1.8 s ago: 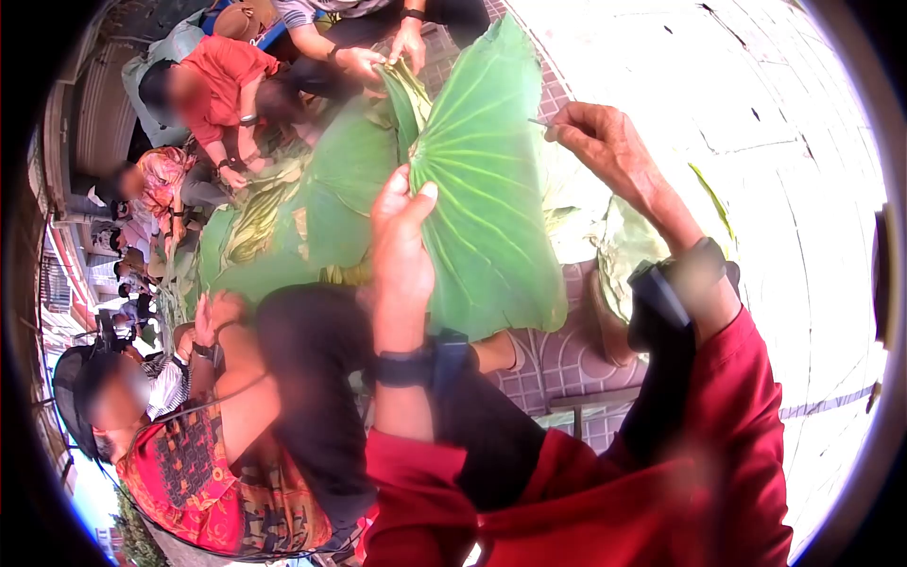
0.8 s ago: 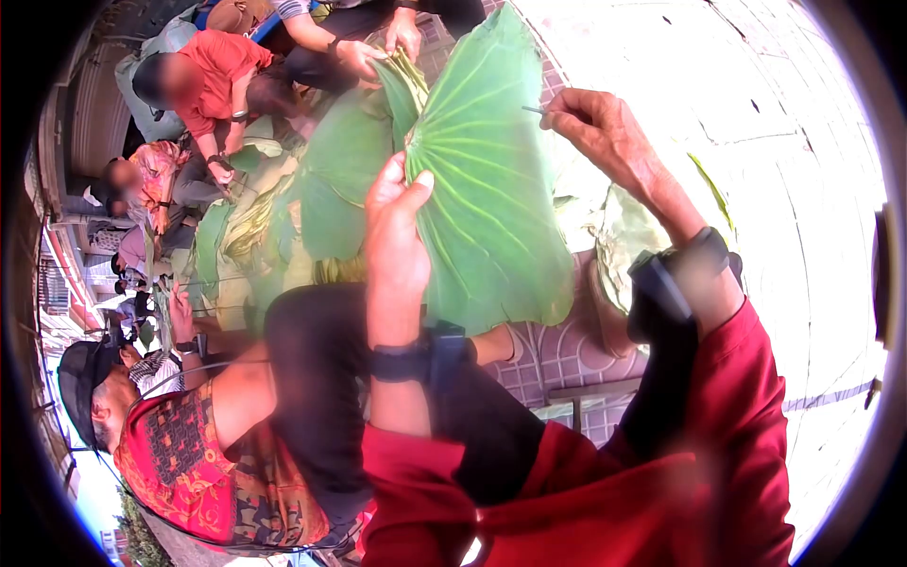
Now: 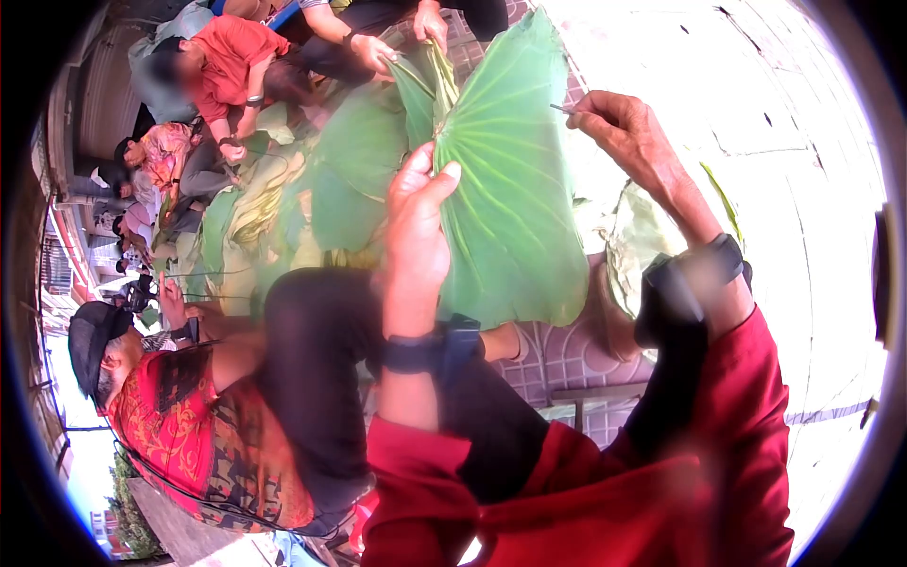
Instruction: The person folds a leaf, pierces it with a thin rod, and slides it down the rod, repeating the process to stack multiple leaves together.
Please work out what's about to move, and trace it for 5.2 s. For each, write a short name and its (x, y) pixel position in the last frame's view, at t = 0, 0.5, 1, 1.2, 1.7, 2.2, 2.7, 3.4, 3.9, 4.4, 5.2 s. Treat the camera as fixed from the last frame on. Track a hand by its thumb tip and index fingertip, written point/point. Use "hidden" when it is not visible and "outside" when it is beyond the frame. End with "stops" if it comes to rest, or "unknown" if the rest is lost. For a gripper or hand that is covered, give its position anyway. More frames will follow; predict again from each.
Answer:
large green lotus leaf: (510, 177) (480, 176) (459, 155) (459, 152) (457, 146) (472, 143) (458, 125) (469, 113) (446, 122) (444, 120) (467, 140)
thin metal rod: (561, 109) (526, 108) (494, 95) (494, 98) (493, 97) (503, 92) (536, 73) (609, 106) (594, 112) (555, 51) (512, 88)
left hand: (457, 166)/(460, 135) (433, 156)/(439, 132) (416, 141)/(422, 121) unknown
right hand: (582, 119)/(581, 122) (546, 111)/(546, 114) (513, 100)/(513, 104) (508, 99)/(513, 105) (509, 98)/(512, 105) (518, 94)/(521, 102) (545, 71)/(544, 88) (595, 52)/(578, 62) (574, 50)/(560, 61) (565, 60)/(558, 66) (528, 85)/(525, 98)

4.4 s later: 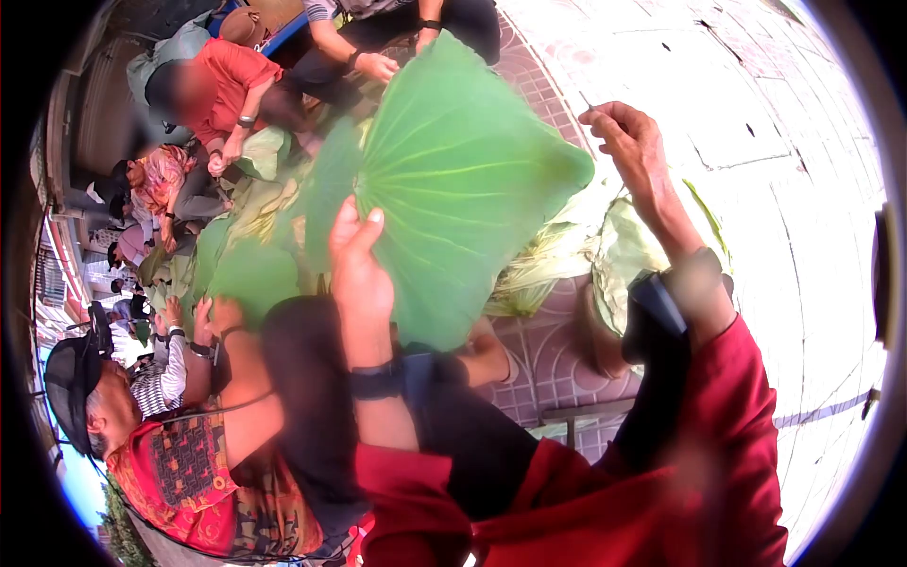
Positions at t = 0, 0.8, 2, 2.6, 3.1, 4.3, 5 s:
large green lotus leaf: (461, 184) (489, 212) (518, 226) (492, 182) (491, 191) (488, 160) (511, 189)
thin metal rod: (585, 103) (541, 152) (542, 179) (579, 157) (568, 162) (584, 100) (563, 128)
left hand: (380, 211)/(373, 179) (444, 205)/(444, 172) (457, 215)/(461, 183) (434, 201)/(418, 168) (437, 201)/(424, 169) (407, 188)/(395, 164) (418, 233)/(432, 197)
right hand: (597, 116)/(586, 119) (561, 150)/(554, 162) (559, 183)/(554, 196) (597, 169)/(589, 177) (586, 168)/(577, 181) (605, 112)/(603, 120) (580, 135)/(581, 142)

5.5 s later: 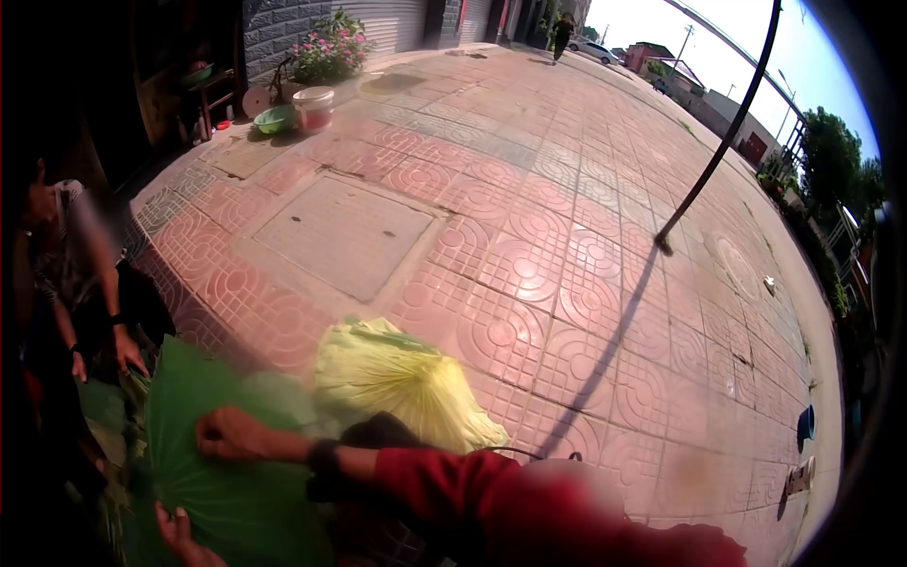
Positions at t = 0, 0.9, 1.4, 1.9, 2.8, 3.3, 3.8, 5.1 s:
large green lotus leaf: (220, 475) (235, 487) (234, 487) (217, 482) (226, 490) (221, 497) (209, 503) (219, 501)
left hand: (190, 530)/(176, 503) (196, 493)/(185, 479) (202, 499)/(187, 482) (189, 498)/(174, 484) (192, 509)/(177, 495) (186, 505)/(173, 487) (179, 498)/(173, 481) (190, 492)/(184, 475)
right hand: (207, 444)/(210, 443) (215, 469)/(219, 467) (215, 466)/(219, 461) (210, 459)/(224, 455) (213, 470)/(222, 464) (212, 467)/(220, 461) (200, 472)/(206, 475) (210, 471)/(212, 477)

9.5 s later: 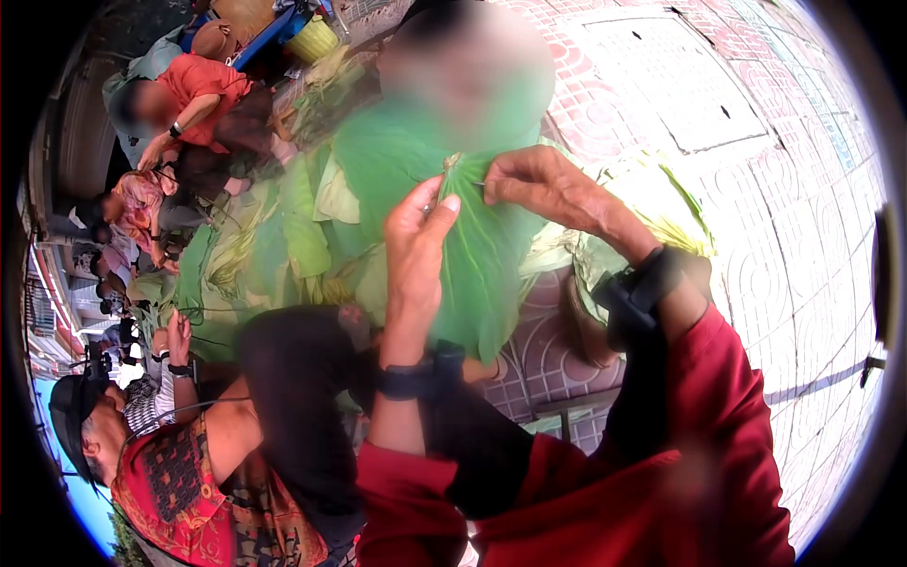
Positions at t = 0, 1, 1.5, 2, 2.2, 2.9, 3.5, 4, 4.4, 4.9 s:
large green lotus leaf: (482, 241) (489, 229) (488, 223) (485, 241) (489, 235) (495, 233) (484, 230) stops

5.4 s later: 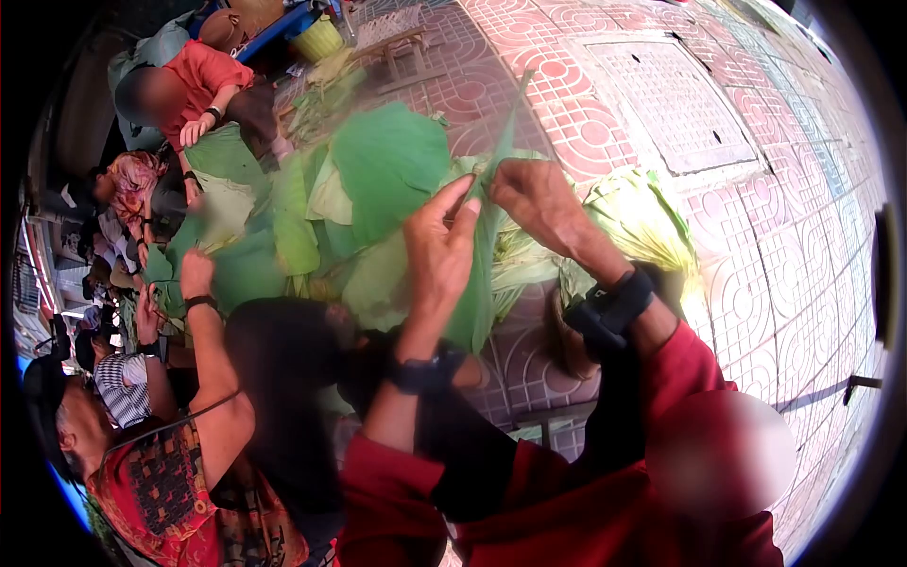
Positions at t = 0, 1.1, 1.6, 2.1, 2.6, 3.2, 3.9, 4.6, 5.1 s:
large green lotus leaf: (482, 234) (489, 237) (485, 241) (485, 238) (483, 202) (478, 242) (509, 264) (515, 269) (532, 167)
thin metal rod: hidden hidden hidden hidden (483, 195) (476, 196) (482, 202) (479, 201) (551, 142)
left hand: (476, 201)/(469, 177) (477, 211)/(472, 186) (475, 210)/(471, 184) (456, 206)/(454, 183) (487, 209)/(483, 185) (468, 202)/(471, 192) (472, 209)/(469, 201) (465, 194)/(459, 187) (522, 148)/(514, 142)
right hand: (499, 188)/(506, 190) (495, 191)/(501, 194) (489, 195)/(499, 190) (489, 195)/(498, 192) (498, 193)/(504, 189) (496, 212)/(498, 207) (485, 211)/(502, 210) (510, 199)/(523, 195) (603, 127)/(595, 131)

